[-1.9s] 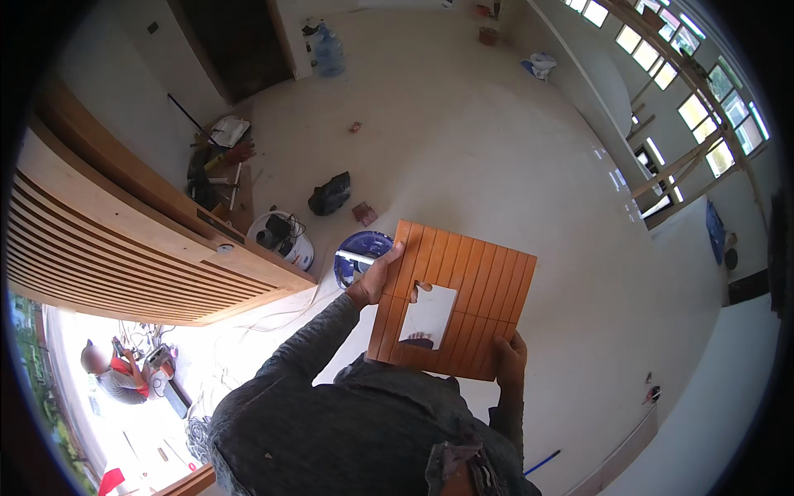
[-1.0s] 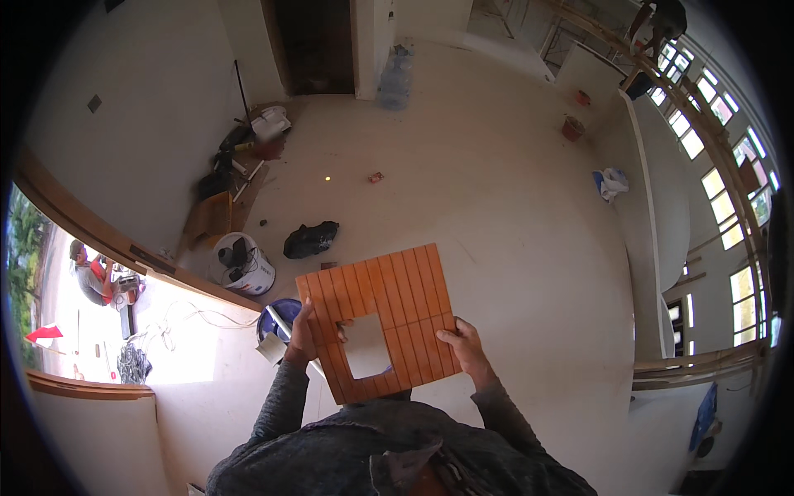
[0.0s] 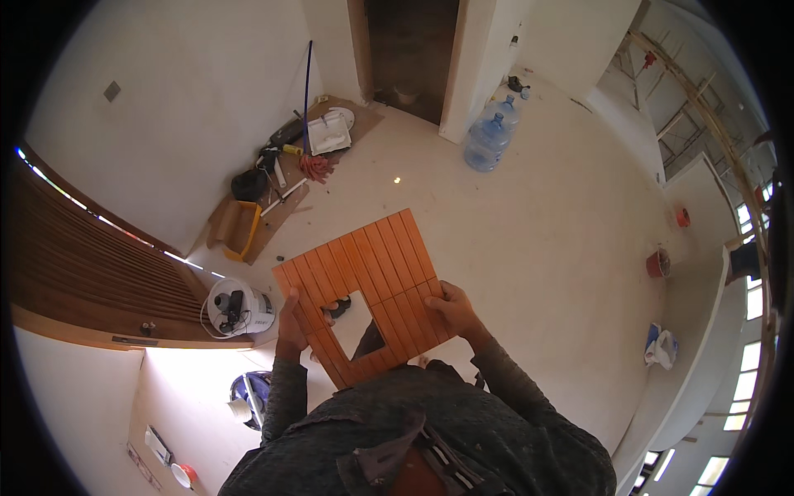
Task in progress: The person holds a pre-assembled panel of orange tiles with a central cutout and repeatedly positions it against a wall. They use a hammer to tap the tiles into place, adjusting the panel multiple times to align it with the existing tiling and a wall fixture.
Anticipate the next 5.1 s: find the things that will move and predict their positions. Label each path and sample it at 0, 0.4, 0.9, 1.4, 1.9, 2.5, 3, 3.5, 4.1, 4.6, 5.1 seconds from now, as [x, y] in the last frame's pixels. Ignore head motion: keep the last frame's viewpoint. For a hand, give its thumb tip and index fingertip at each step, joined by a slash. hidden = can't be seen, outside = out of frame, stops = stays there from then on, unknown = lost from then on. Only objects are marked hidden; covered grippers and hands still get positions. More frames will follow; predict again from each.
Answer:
orange tile panel with rectangular cutout: [370, 295] [361, 169] [376, 80] [388, 32] [402, 10] [410, 1] outside outside outside outside outside
left hand: [291, 288]/[321, 288] [302, 158]/[322, 165] [337, 68]/[349, 75] [360, 24]/[368, 31] outside/[385, 5] outside outside outside outside outside outside
right hand: [427, 301]/[423, 292] [406, 174]/[403, 173] [411, 90]/[409, 89] [416, 40]/[414, 40] [424, 18]/[422, 18] [428, 3]/[425, 5] [439, 2]/[437, 4] outside outside outside outside

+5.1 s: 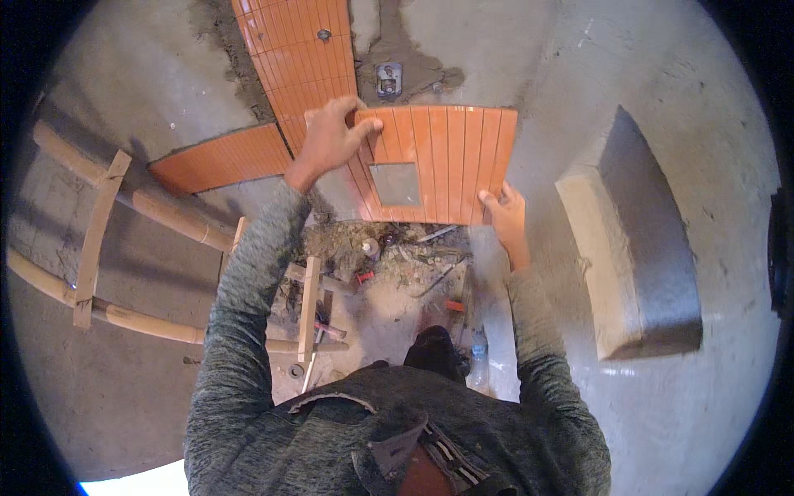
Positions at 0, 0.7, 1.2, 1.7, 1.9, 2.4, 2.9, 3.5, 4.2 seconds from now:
orange tile panel with rectangular cutout: [431, 162] [411, 87] [409, 105] [409, 90] [408, 86] [409, 85] [409, 87] [408, 85] [411, 173]
left hand: [378, 125]/[359, 117] [365, 57]/[353, 53] [377, 49]/[368, 44] [377, 50]/[366, 43] [378, 48]/[365, 40] [381, 43]/[368, 34] [379, 43]/[366, 35] [381, 44]/[369, 37] [360, 155]/[375, 143]
right hand: [482, 192]/[482, 179] [443, 104]/[441, 99] [443, 92]/[441, 84] [441, 86]/[444, 79] [440, 86]/[442, 79] [442, 88]/[442, 80] [439, 95]/[442, 84] [439, 92]/[445, 82] [443, 191]/[446, 182]

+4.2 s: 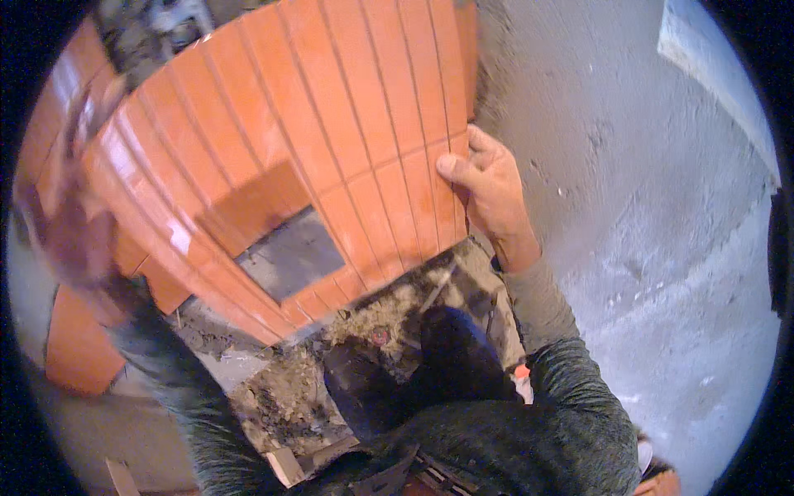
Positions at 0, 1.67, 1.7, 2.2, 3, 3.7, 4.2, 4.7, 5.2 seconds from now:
orange tile panel with rectangular cutout: [316, 167] [445, 399] [444, 399] [458, 404] stops
small hammer: hidden outside outside [570, 453] [524, 428] [519, 429] stops
left hand: [60, 180]/[104, 104] [429, 444]/[437, 437] [426, 444]/[433, 438] [454, 433]/[470, 419] [459, 422]/[479, 421] stops
right hand: [440, 157]/[429, 132] outside outside [563, 464]/[562, 464] [516, 440]/[525, 430] [516, 442]/[523, 427] [517, 437]/[525, 427] [520, 439]/[524, 422] [516, 440]/[521, 428]

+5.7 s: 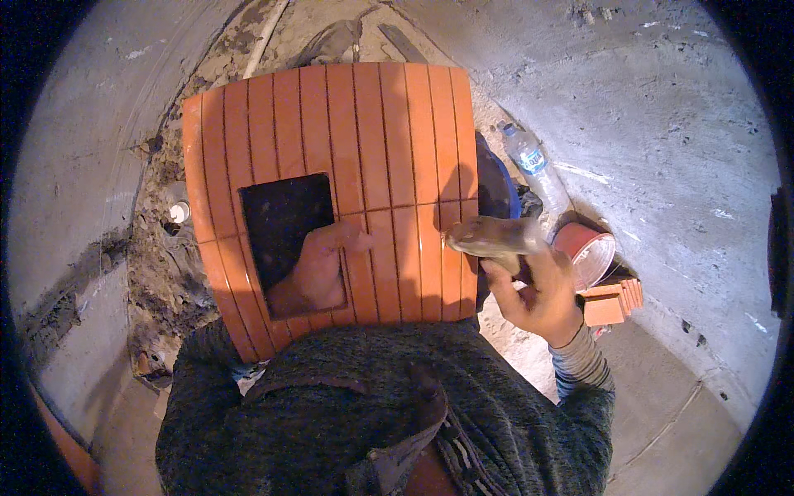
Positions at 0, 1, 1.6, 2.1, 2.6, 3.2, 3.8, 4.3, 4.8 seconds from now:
orange tile panel with rectangular cutout: [342, 202] [340, 204] [339, 203] [195, 141] hidden hidden hidden hidden hidden
left hand: [357, 231]/[392, 229] [362, 231]/[385, 235] [375, 252]/[402, 224] [284, 189]/[287, 138] unknown
right hand: [485, 266]/[499, 246] [486, 264]/[497, 237] [488, 185]/[485, 185] [425, 106]/[398, 84] unknown

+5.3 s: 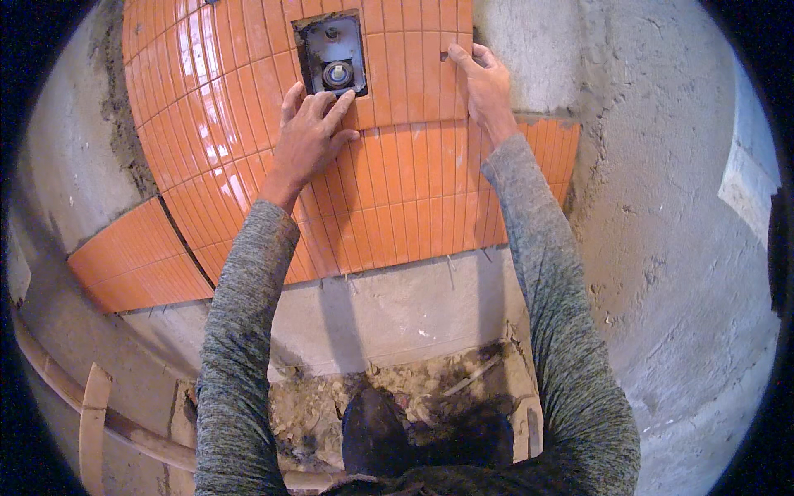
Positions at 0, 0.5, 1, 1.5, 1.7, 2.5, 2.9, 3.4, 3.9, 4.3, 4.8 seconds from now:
right hand: [452, 46]/[454, 45] [460, 48]/[460, 46] [459, 43]/[459, 39] [458, 43]/[454, 41] [456, 44]/[449, 43] [457, 49]/[447, 55] [454, 54]/[445, 53] [450, 63]/[448, 63] stops

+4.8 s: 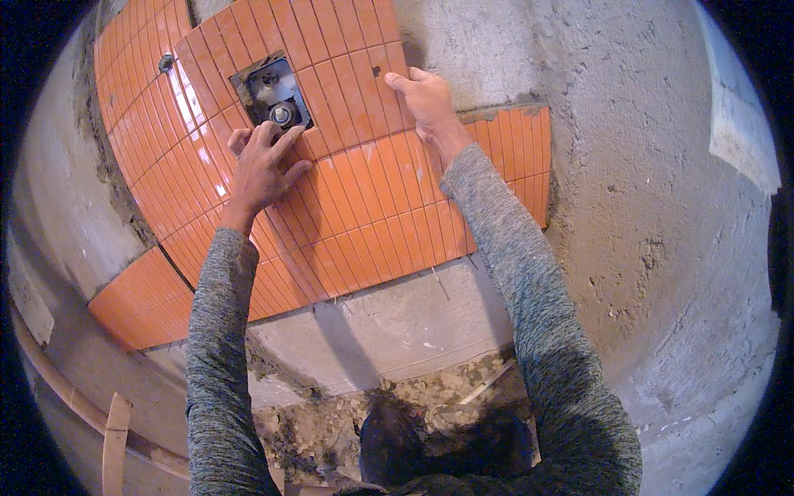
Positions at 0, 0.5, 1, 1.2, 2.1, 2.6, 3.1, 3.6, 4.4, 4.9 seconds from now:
orange tile panel with rectangular cutout: [305, 72] [306, 70] [305, 71] [306, 67] [347, 263] [421, 385] [403, 422] [411, 449] [413, 471] [411, 476]
left hand: [302, 165]/[301, 127] [303, 167]/[300, 132] [303, 168]/[299, 132] [304, 166]/[299, 130] [319, 296]/[349, 277] [432, 420]/[441, 415] [405, 444]/[408, 439] [418, 493]/[422, 487] outside/[410, 490] outside
right hand: [388, 76]/[384, 74] [389, 74]/[384, 72] [390, 77]/[385, 75] [390, 74]/[384, 72] [473, 299]/[462, 283] [498, 409]/[497, 403] [572, 473]/[578, 467] outside outside outside

